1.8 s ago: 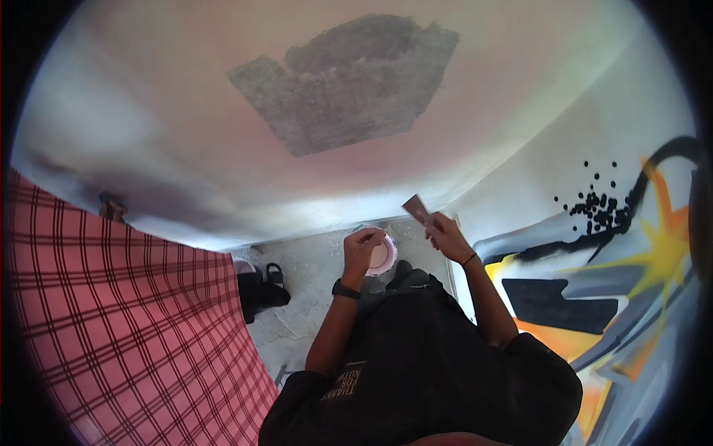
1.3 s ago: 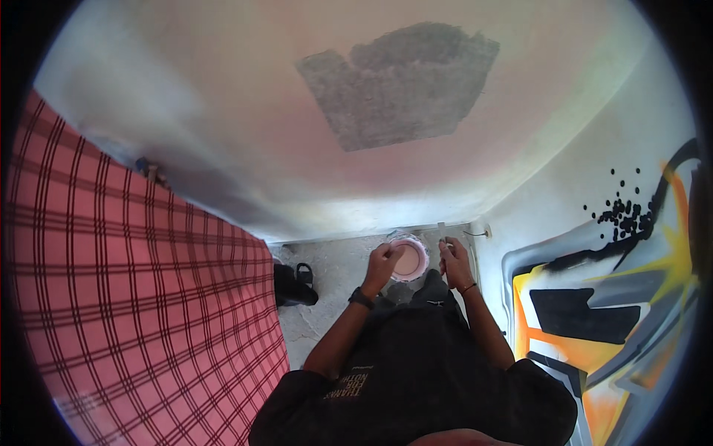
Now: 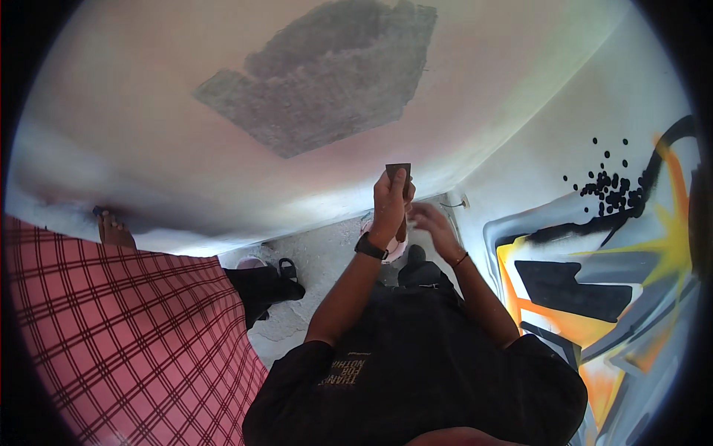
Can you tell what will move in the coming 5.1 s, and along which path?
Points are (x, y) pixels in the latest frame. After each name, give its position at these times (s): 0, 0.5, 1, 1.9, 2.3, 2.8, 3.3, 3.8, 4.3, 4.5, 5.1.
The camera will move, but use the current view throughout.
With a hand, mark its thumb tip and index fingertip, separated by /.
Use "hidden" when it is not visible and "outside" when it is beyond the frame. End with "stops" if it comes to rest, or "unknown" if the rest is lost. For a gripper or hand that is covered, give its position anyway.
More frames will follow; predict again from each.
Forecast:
metal putty knife with wooden handle: (400, 194) (439, 172) (417, 155) (409, 148) (406, 147) (403, 148) (404, 147) (410, 145) (416, 120) (423, 113) (422, 135)
left hand: (404, 170)/(409, 181) (433, 176)/(442, 184) (416, 155)/(423, 161) (407, 156)/(415, 162) (404, 153)/(413, 157) (400, 157)/(409, 161) (402, 155)/(409, 159) (408, 152)/(415, 158) (418, 132)/(426, 137) (424, 129)/(429, 128) (424, 144)/(432, 144)
right hand: (417, 213)/(410, 207) (449, 147)/(435, 153) (417, 136)/(408, 146) (407, 130)/(402, 144) (404, 130)/(398, 144) (402, 132)/(397, 147) (405, 129)/(396, 143) (410, 129)/(401, 142) (421, 107)/(409, 124) (429, 97)/(416, 116) (426, 119)/(418, 139)

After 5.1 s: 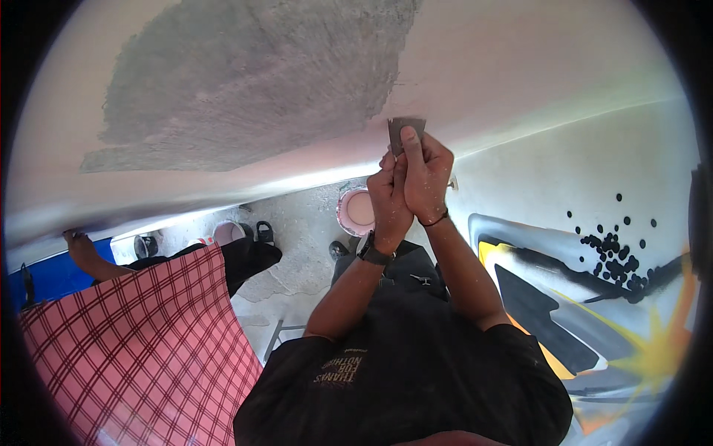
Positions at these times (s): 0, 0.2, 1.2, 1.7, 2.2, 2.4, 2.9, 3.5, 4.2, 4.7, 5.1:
metal putty knife with wooden handle: (401, 147) (398, 153) (407, 148) (407, 147) (410, 146) (410, 147) (414, 149) (413, 139) (409, 138) (395, 168) (409, 208)
left hand: (403, 159)/(415, 156) (396, 162)/(408, 164) (403, 156)/(412, 159) (405, 157)/(415, 159) (409, 156)/(418, 159) (409, 154)/(418, 159) (413, 157)/(421, 159) (411, 151)/(421, 153) (408, 149)/(418, 153) (400, 177)/(405, 176) (369, 210)/(376, 200)
right hand: (409, 129)/(395, 151) (402, 135)/(392, 155) (411, 133)/(399, 150) (413, 129)/(399, 147) (418, 126)/(403, 142) (417, 128)/(403, 142) (422, 130)/(406, 147) (421, 122)/(406, 137) (417, 122)/(403, 141) (403, 191)/(398, 173) (439, 199)/(444, 196)

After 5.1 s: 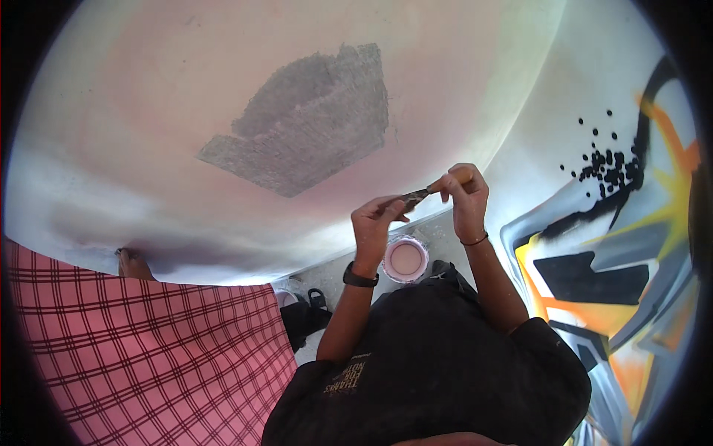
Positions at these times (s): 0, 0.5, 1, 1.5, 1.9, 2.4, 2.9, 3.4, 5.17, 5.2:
metal putty knife with wooden handle: (427, 191) (461, 158) (453, 153) (423, 179) (420, 168) (430, 158) (407, 131) (402, 130) (414, 134) (417, 133)
left hand: (400, 200)/(404, 195) (396, 203)/(400, 217) (410, 150)/(412, 158) (417, 160)/(426, 165) (414, 157)/(426, 163) (397, 167)/(410, 168) (414, 159)/(426, 161) (398, 164)/(421, 171) (412, 128)/(426, 139) (413, 128)/(426, 140)
right hand: (444, 176)/(447, 173) (497, 109)/(481, 146) (482, 146)/(472, 148) (420, 181)/(416, 189) (421, 166)/(415, 176) (450, 150)/(444, 155) (433, 124)/(440, 147) (411, 126)/(424, 147) (429, 112)/(438, 138) (431, 113)/(440, 138)

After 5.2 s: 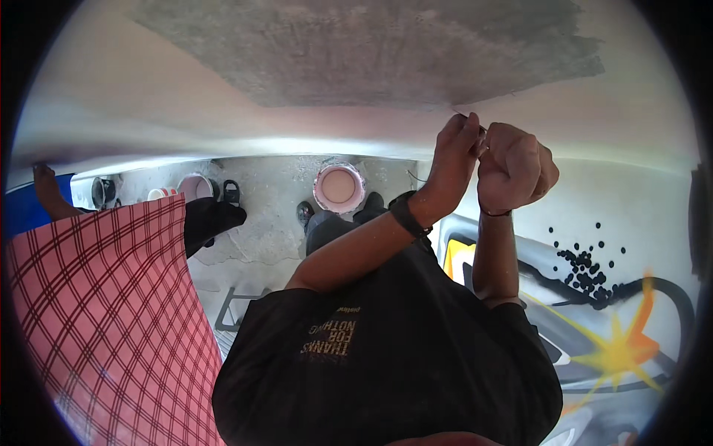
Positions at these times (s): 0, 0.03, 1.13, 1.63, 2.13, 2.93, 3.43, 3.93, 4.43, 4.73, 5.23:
metal putty knife with wooden handle: (483, 130) (488, 132) (500, 125) (498, 127) (506, 131) (484, 119) (483, 117) (468, 122) (467, 125) (504, 131) (507, 122)
left hand: (477, 113)/(481, 135) (478, 114)/(482, 136) (482, 110)/(494, 126) (482, 110)/(489, 130) (479, 112)/(484, 133) (462, 103)/(467, 123) (454, 100)/(458, 123) (445, 107)/(452, 127) (454, 116)/(455, 134) (472, 111)/(474, 130) (475, 99)/(479, 123)
right hand: (539, 146)/(517, 172) (538, 146)/(518, 172) (545, 125)/(536, 158) (594, 160)/(540, 167) (576, 158)/(542, 174) (560, 137)/(531, 160) (559, 141)/(524, 166) (539, 141)/(504, 162) (544, 153)/(512, 172) (570, 164)/(538, 182) (581, 152)/(545, 171)

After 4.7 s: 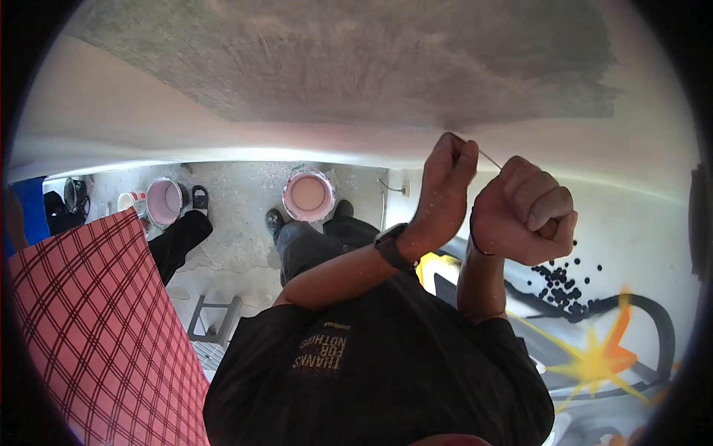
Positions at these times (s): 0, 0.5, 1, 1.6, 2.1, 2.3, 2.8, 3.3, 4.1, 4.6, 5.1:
metal putty knife with wooden handle: (497, 165) (501, 158) (498, 166) (498, 164) (493, 164) (488, 167) (483, 168) (486, 169) (457, 154) (465, 160) (491, 161)
left hand: (465, 141)/(464, 159) (469, 130)/(470, 153) (472, 139)/(471, 160) (468, 139)/(467, 162) (471, 145)/(469, 166) (466, 150)/(464, 168) (465, 155)/(463, 167) (467, 156)/(462, 169) (440, 146)/(438, 162) (439, 141)/(439, 157) (467, 147)/(466, 162)
right hand: (560, 204)/(528, 219) (571, 194)/(535, 209) (569, 211)/(536, 227) (559, 199)/(524, 212) (555, 205)/(523, 218) (537, 197)/(507, 207) (538, 210)/(510, 219) (544, 212)/(512, 222) (521, 203)/(486, 217) (520, 205)/(486, 218) (552, 230)/(517, 234)

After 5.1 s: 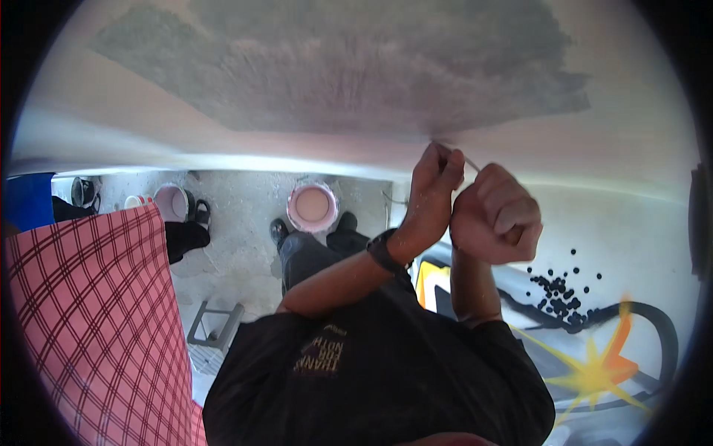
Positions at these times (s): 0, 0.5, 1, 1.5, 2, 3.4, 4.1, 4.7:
metal putty knife with wooden handle: (476, 168) (464, 164) (478, 175) (468, 163) (456, 163) (446, 159) stops
left hand: (456, 157)/(455, 171) (453, 155)/(452, 170) (459, 156)/(456, 169) (452, 153)/(451, 168) (447, 151)/(445, 164) (432, 151)/(431, 165) (432, 153)/(431, 165) (428, 156)/(428, 169)
right hand: (533, 227)/(500, 234) (532, 210)/(497, 215) (524, 209)/(496, 220) (521, 201)/(490, 211) (515, 196)/(484, 209) (496, 199)/(469, 212) (487, 200)/(464, 208) (501, 214)/(465, 216)

